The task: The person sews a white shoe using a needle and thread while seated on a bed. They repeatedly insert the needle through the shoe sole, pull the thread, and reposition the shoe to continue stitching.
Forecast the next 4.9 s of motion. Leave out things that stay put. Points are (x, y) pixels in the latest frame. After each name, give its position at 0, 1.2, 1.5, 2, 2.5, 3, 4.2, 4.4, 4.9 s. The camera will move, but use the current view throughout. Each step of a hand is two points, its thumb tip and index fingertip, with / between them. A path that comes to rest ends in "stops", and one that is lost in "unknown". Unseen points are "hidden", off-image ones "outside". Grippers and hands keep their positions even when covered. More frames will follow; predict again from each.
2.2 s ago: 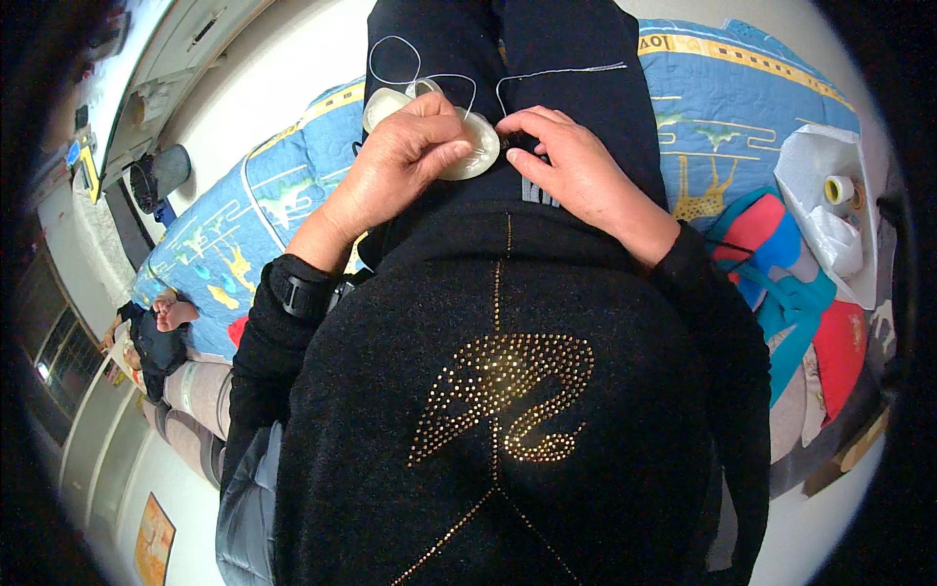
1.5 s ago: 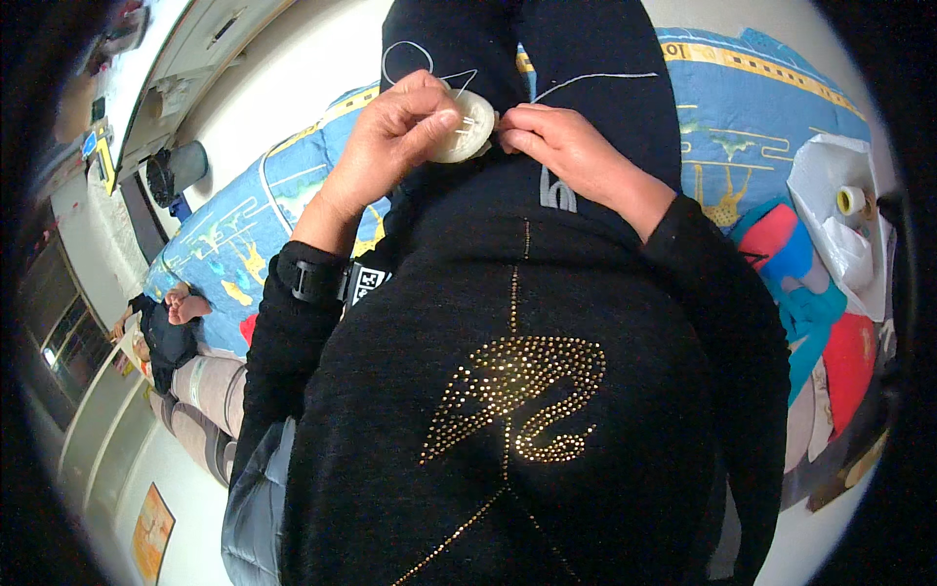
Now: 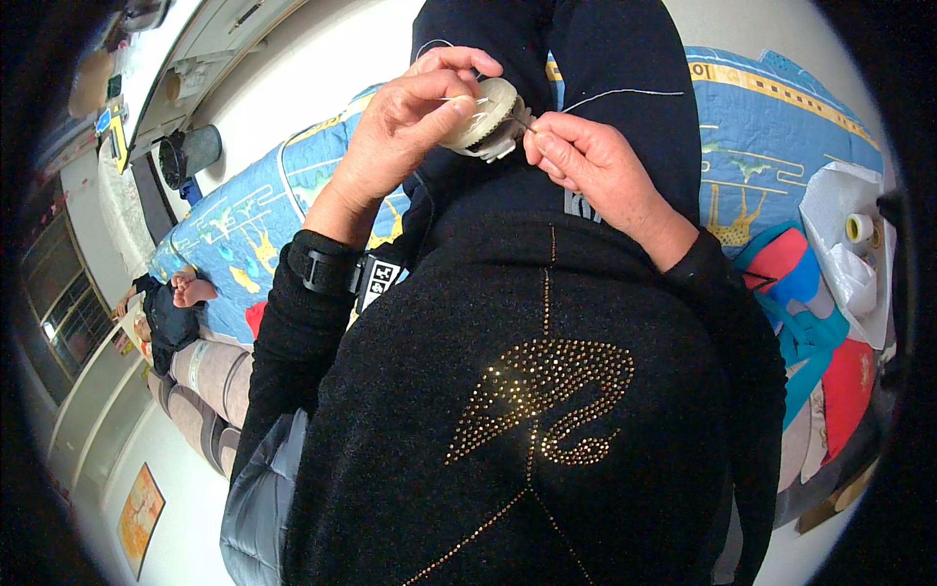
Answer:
small white shoe: (480, 117) (486, 119) (486, 119) (488, 118) (485, 116) (483, 115) (431, 264) (433, 282) (448, 294)
white sewing thread: (445, 44) (461, 56) (462, 56) (458, 53) (457, 51) (461, 56) (431, 111) (432, 121) (449, 134)
brass-handled needle awl: (526, 127) (527, 129) (528, 128) (530, 126) (529, 124) (527, 123) (526, 249) (536, 271) (552, 283)
left hand: (473, 103)/(477, 114) (477, 105)/(483, 100) (471, 107)/(478, 99) (463, 108)/(485, 97) (462, 96)/(471, 87) (462, 93)/(463, 88) (428, 234)/(441, 229) (427, 264)/(445, 260) (458, 270)/(451, 273)
right hand: (533, 139)/(536, 168) (534, 143)/(540, 168) (534, 141)/(539, 168) (537, 137)/(539, 164) (536, 136)/(539, 165) (535, 135)/(538, 164) (550, 265)/(548, 283) (551, 291)/(551, 294) (560, 302)/(562, 304)

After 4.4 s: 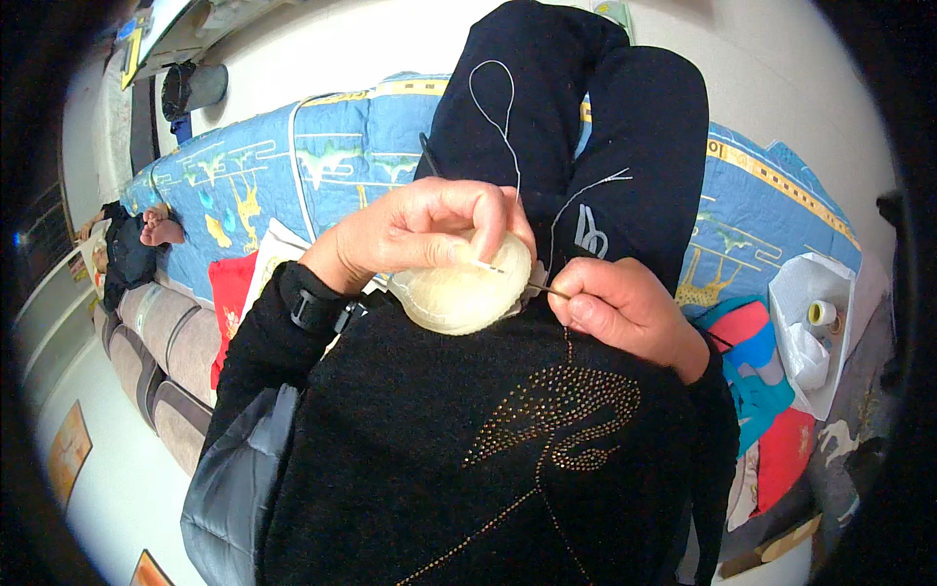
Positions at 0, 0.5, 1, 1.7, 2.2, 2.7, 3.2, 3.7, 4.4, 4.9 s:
small white shoe: (466, 281) (469, 296) (470, 295) (481, 238) (480, 233) (480, 241) (483, 242) (486, 242) (469, 220) (481, 176)
white sewing thread: (507, 135) (515, 150) (513, 150) (516, 131) (509, 147) (509, 148) (509, 148) (512, 147) (515, 188) (528, 160)
brass-handled needle awl: (550, 292) (558, 305) (560, 310) (552, 258) (543, 248) (547, 262) (549, 266) (554, 269) (562, 234) (710, 211)
left hand: (470, 264)/(476, 263) (495, 276)/(477, 277) (473, 283)/(487, 268) (497, 273)/(539, 200) (493, 234)/(498, 174) (498, 248)/(483, 197) (504, 253)/(479, 200) (505, 253)/(478, 203) (477, 209)/(462, 177) (495, 174)/(469, 132)
right hand: (562, 312)/(558, 315) (563, 323)/(561, 325) (562, 327)/(559, 324) (564, 286)/(559, 288) (555, 271)/(550, 276) (551, 290)/(552, 284) (562, 304)/(562, 299) (566, 302)/(567, 303) (572, 262)/(573, 259) (705, 217)/(696, 224)

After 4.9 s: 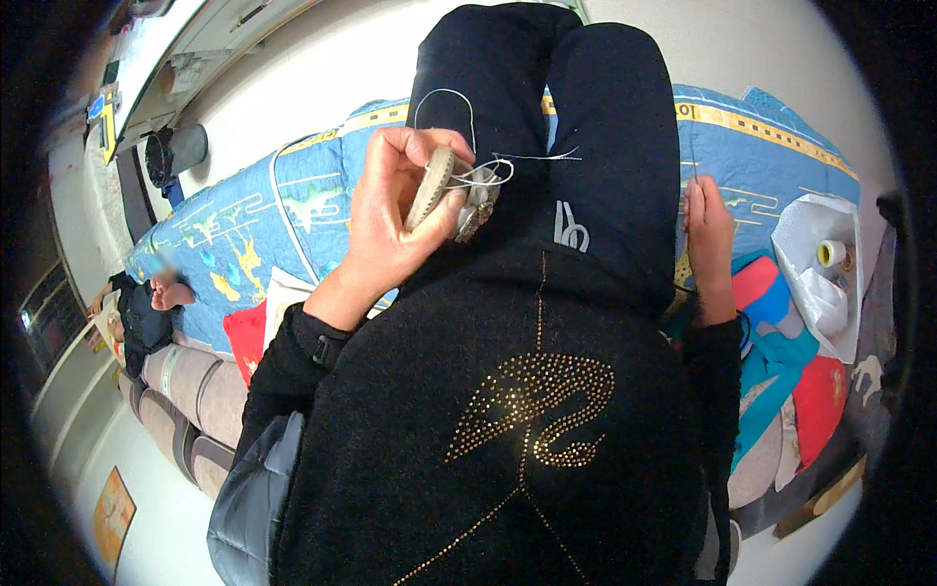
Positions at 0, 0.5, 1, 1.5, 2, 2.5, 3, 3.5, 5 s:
small white shoe: (451, 195) (462, 195) (461, 193) (463, 191) (468, 181) (471, 204) (461, 207) (474, 206) (486, 216)
white sewing thread: (488, 171) (518, 177) (508, 190) (510, 210) (524, 179) (522, 203) (511, 200) (464, 128) (519, 238)
left hand: (459, 193)/(424, 158) (491, 205)/(452, 164) (497, 207)/(458, 165) (493, 205)/(457, 165) (504, 205)/(463, 155) (473, 228)/(458, 181) (399, 147)/(419, 188) (402, 121)/(397, 160) (489, 206)/(457, 229)
right hand: (690, 184)/(683, 193) (620, 176)/(611, 168) (527, 197)/(526, 182) (530, 223)/(533, 219) (773, 115)/(767, 95) (532, 180)/(538, 194) (522, 149)/(488, 180) (496, 129)/(490, 173) (552, 251)/(573, 234)

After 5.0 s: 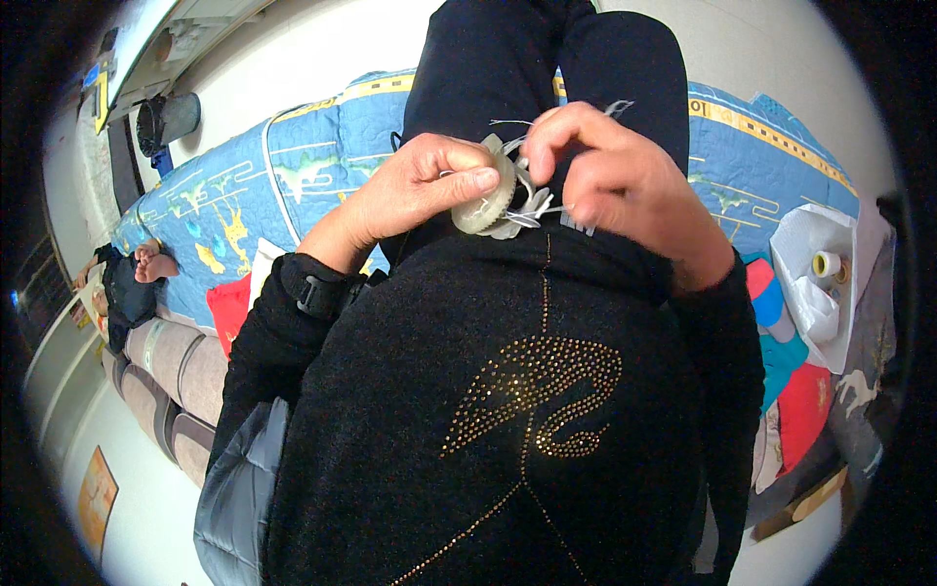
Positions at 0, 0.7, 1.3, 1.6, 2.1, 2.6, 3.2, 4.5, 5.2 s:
small white shoe: (493, 190) (470, 180) (482, 177) (488, 167) (502, 167) (508, 180) (549, 133) (534, 130) (517, 131)
white sewing thread: (533, 214) (434, 169) (463, 173) (479, 158) (482, 180) (491, 194) (572, 114) (555, 44) (535, 59)
left hand: (499, 180)/(461, 202) (319, 101)/(360, 152) (436, 113)/(480, 130) (430, 80)/(478, 88) (438, 90)/(481, 105) (458, 109)/(495, 138) (495, 60)/(529, 42) outside (508, 19)/(542, 11)
right hand: (569, 229)/(588, 215) (549, 124)/(569, 175) (562, 98)/(564, 152) (508, 63)/(509, 110) (519, 92)/(525, 137) (547, 103)/(546, 144) (599, 63)/(585, 72) (600, 92)/(580, 103) (590, 99)/(574, 115)

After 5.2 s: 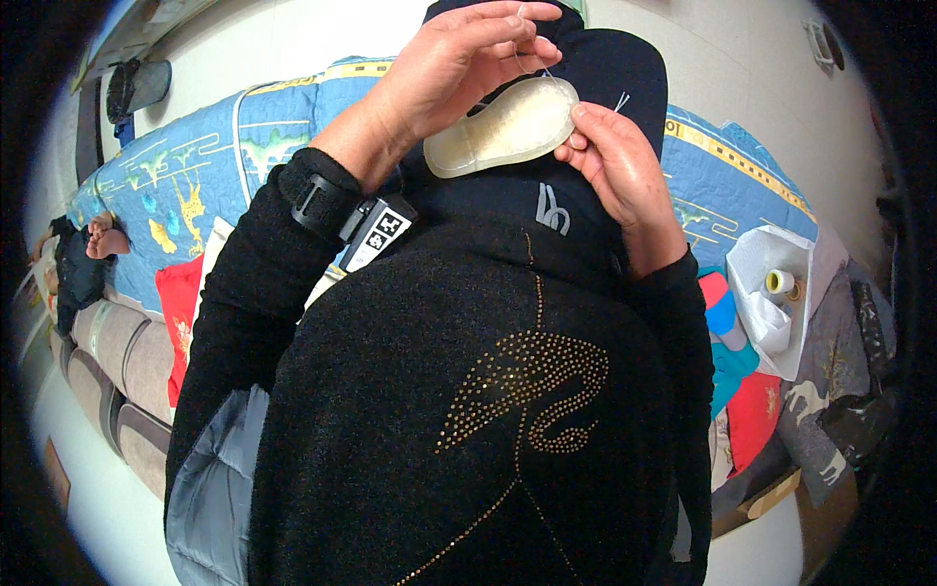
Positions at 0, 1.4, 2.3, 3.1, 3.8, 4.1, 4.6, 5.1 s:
small white shoe: (502, 129) (529, 109) (462, 98) (456, 136) (440, 97) (389, 50) (428, 104) (468, 120)
white sewing thread: (539, 62) (446, 56) (535, 68) (612, 61) (564, 93) (520, 113) (511, 87) (529, 83)
left hand: (525, 20)/(553, 19) (219, 138)/(211, 133) (459, 76)/(494, 30) (436, 64)/(519, 73) (399, 59)/(453, 20) (341, 37)/outside (399, 87)/(422, 22) (470, 99)/(489, 67)
right hand: (579, 107)/(561, 120) (605, 109)/(586, 113) (603, 112)/(556, 69) (671, 101)/(644, 35) (657, 146)/(629, 115) (642, 199)/(620, 194) (630, 241)/(634, 228) (669, 216)/(665, 214)

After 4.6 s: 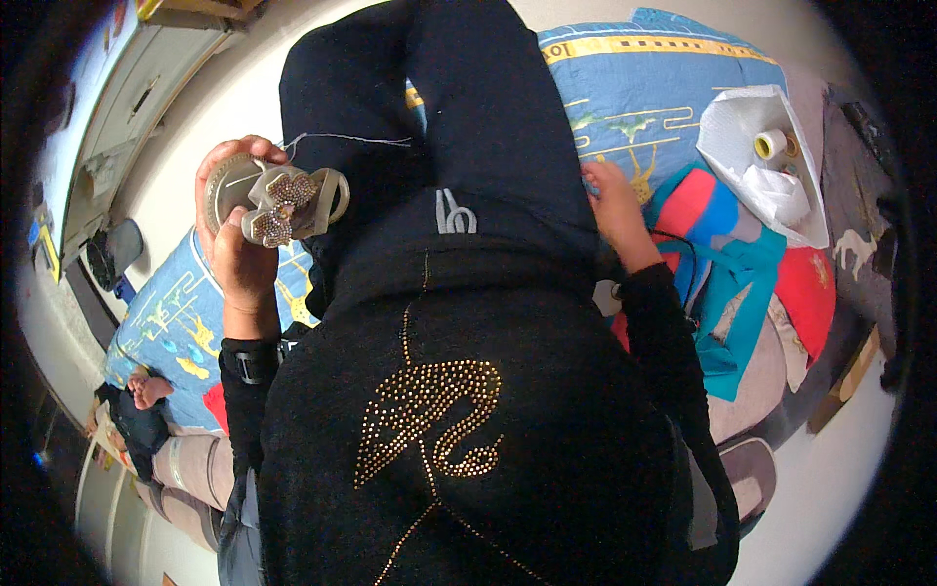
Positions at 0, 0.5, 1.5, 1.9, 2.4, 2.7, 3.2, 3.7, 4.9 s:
small white shoe: (275, 201) (325, 184) (346, 188) (334, 177) (335, 176) (337, 177) (377, 140) (385, 136) (342, 104)
white sewing thread: (334, 138) (348, 121) (291, 123) (282, 120) (281, 123) (280, 123) (245, 160) (247, 140) (247, 140)
brass-handled needle awl: hidden (625, 139) (411, 161) (387, 143) (380, 142) (383, 143) (483, 52) (430, 61) (412, 97)
left hand: (238, 212)/(238, 138) (306, 173)/(325, 123) (323, 133)/(343, 146) (296, 128)/(312, 141) (290, 131)/(304, 141) (287, 135)/(301, 140) (335, 89)/(357, 83) (382, 85)/(389, 59) (408, 126)/(411, 142)
right hand: (589, 182)/(588, 167) (609, 139)/(605, 139) (393, 175)/(392, 146) (408, 157)/(405, 132) (419, 146)/(402, 132) (428, 151)/(412, 155) (511, 75)/(470, 95) (451, 86)/(419, 100) outside/(429, 47)

